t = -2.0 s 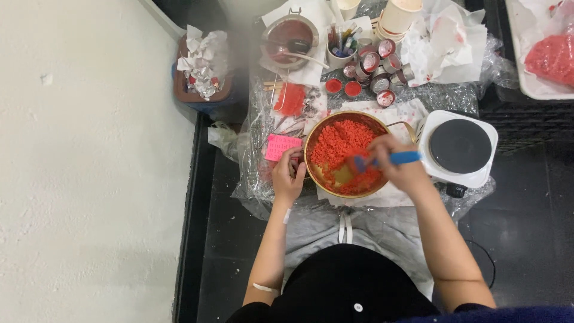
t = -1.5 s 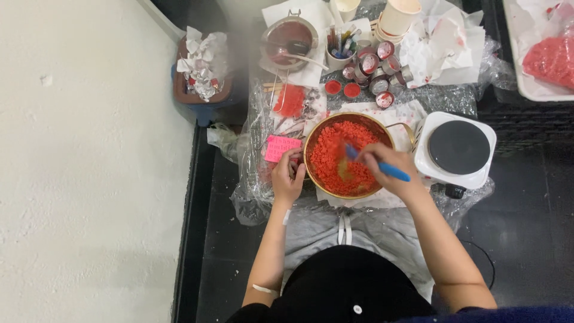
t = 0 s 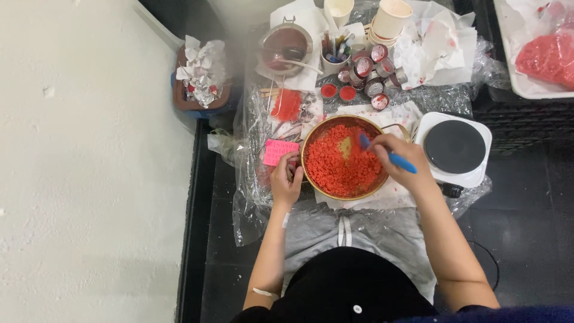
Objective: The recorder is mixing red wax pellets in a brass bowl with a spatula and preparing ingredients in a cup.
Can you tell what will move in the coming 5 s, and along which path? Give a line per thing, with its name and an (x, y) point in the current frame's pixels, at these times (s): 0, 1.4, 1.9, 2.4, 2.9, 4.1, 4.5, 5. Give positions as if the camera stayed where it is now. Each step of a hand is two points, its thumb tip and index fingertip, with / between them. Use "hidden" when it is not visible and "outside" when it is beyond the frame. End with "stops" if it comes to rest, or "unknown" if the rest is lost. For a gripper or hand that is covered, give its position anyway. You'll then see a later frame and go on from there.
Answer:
blue spatula: (386, 153) (377, 176) (411, 159) (358, 143) (352, 165) (392, 177) (377, 186) (360, 178)
right hand: (376, 146)/(374, 144) (365, 170)/(359, 168) (404, 140)/(393, 140) (346, 137)/(343, 135) (340, 157)/(339, 156) (383, 165)/(379, 163) (367, 183)/(361, 178) (350, 177)/(347, 170)

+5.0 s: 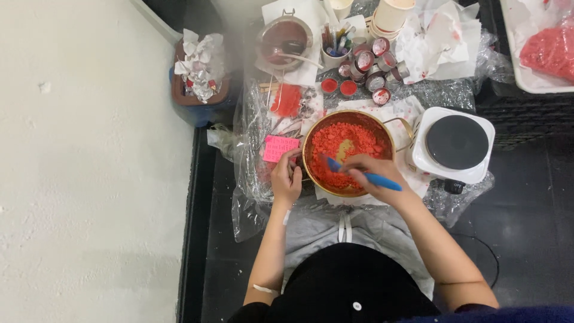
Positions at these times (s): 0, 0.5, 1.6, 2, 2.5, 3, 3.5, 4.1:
blue spatula: (361, 174) (401, 174) (384, 162) (387, 185) (373, 189) (365, 194) stops
white paper cup: (396, 11) (396, 11) (396, 11) (396, 11) (396, 11) (396, 11) (362, 30) (351, 23)
left hand: (297, 167)/(297, 150) (296, 166)/(296, 149) (294, 168)/(297, 149) (294, 168)/(296, 149) (297, 145)/(297, 137) (334, 99)/(326, 77) (370, 56)/(336, 16) (362, 46)/(328, 8)
right hand: (350, 173)/(347, 166) (391, 164)/(383, 163) (375, 154)/(370, 151) (375, 177)/(372, 172) (355, 192)/(358, 173) (353, 198)/(360, 183) (372, 200)/(368, 196) (375, 196)/(371, 191)

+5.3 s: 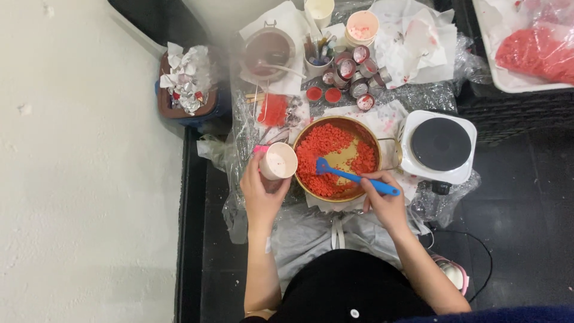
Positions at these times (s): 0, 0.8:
blue spatula: (356, 179) (397, 178)
white paper cup: (278, 163) (320, 163)
left hand: (290, 177)/(262, 153) (329, 182)/(307, 153)
right hand: (364, 182)/(363, 177) (403, 187)/(406, 181)

